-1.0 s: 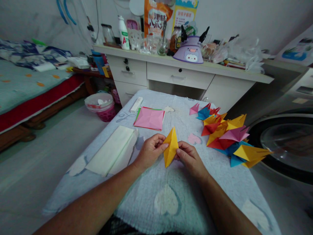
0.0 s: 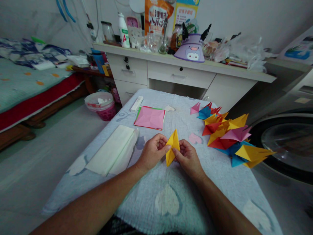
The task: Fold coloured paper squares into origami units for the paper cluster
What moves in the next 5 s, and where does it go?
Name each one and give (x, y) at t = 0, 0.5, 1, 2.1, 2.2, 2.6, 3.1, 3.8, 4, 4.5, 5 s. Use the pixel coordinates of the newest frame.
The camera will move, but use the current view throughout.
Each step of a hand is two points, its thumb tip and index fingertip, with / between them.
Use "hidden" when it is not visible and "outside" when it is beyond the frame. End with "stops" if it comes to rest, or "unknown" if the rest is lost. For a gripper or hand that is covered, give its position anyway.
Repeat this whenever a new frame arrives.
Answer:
yellow folded origami paper: (172, 148) (174, 146) (176, 143) (171, 142) (171, 142) (171, 144) (170, 146) (173, 154) (175, 151) (166, 144) (171, 151)
left hand: (170, 146)/(167, 144) (170, 147)/(167, 144) (172, 150)/(171, 147) (174, 153)/(171, 143) (173, 153)/(172, 142) (167, 150)/(172, 140) (171, 147)/(171, 141) (174, 157)/(174, 147) (173, 158)/(173, 152) (163, 140)/(159, 130) (175, 148)/(173, 145)
right hand: (172, 149)/(175, 149) (174, 147)/(177, 148) (173, 148)/(176, 147) (175, 151)/(172, 147) (175, 151)/(172, 149) (177, 148)/(171, 150) (175, 149)/(175, 149) (176, 148)/(176, 148) (180, 145)/(182, 147) (173, 153)/(176, 156) (174, 149)/(176, 152)

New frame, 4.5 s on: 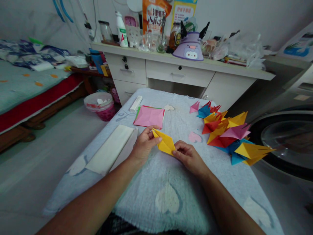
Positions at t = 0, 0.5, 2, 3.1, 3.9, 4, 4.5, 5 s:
yellow folded origami paper: (165, 143) (171, 150) (168, 149) (168, 149) (167, 151) (166, 150) (166, 153) (165, 155)
left hand: (163, 139)/(158, 129) (174, 147)/(173, 144) (166, 153)/(168, 151) (166, 154)/(167, 153) (164, 152)/(167, 149) (163, 151)/(164, 146) (160, 147)/(158, 149) (156, 149)/(164, 151)
right hand: (172, 151)/(176, 155) (174, 148)/(176, 150) (172, 150)/(168, 142) (171, 149)/(167, 141) (171, 150)/(174, 145) (171, 152)/(174, 148) (174, 152)/(172, 150) (172, 157)/(169, 153)

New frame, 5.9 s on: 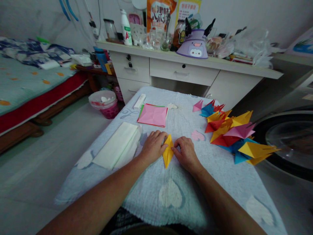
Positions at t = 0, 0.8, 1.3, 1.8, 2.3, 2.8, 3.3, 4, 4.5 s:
yellow folded origami paper: (168, 151) (168, 152) (168, 152) (168, 151) (170, 152) (171, 147) (173, 144) (169, 146) (170, 149)
left hand: (165, 144)/(169, 139) (167, 145)/(171, 140) (162, 146)/(171, 140) (166, 145)/(165, 141) (169, 146)/(169, 139) (173, 144)/(171, 144) (169, 141)/(166, 140) (170, 137)/(169, 132) (168, 141)/(169, 127)
right hand: (174, 147)/(174, 147) (170, 146)/(176, 142) (176, 147)/(177, 140) (171, 148)/(174, 145) (173, 145)/(174, 142) (175, 145)/(175, 146) (175, 147)/(176, 148) (176, 147)/(176, 144) (177, 146)/(175, 144)

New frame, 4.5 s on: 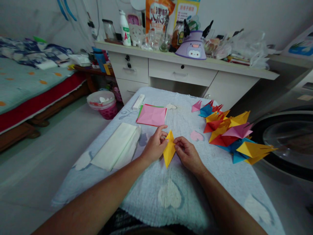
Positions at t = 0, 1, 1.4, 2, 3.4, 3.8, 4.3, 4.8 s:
yellow folded origami paper: (169, 149) (170, 143) (170, 142) (169, 142) (171, 150) stops
left hand: (167, 141)/(168, 128) (163, 152)/(167, 149) (166, 146)/(164, 147) (165, 147)/(165, 142) (169, 146)/(171, 143) (170, 154)/(170, 147) (171, 147)/(171, 146) (172, 144)/(173, 145)

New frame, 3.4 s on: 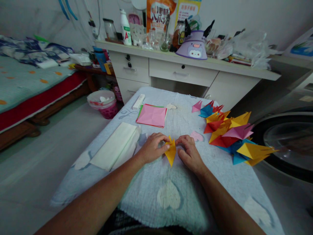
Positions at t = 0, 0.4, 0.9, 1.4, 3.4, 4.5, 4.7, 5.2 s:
left hand: (169, 146)/(170, 143) (170, 154)/(170, 147) (171, 147)/(171, 146) (172, 145)/(173, 146) (176, 147)/(175, 149) stops

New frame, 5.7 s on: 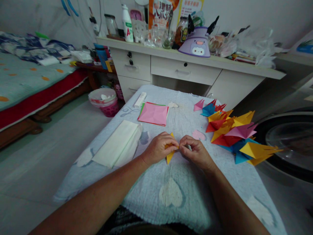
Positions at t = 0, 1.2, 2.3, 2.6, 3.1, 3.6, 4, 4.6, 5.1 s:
right hand: (179, 148)/(180, 151) (180, 147)/(181, 149) (181, 145)/(178, 145) (181, 145)/(177, 143) (181, 145)/(178, 144) (181, 145)/(178, 145) (181, 145)/(179, 146) stops

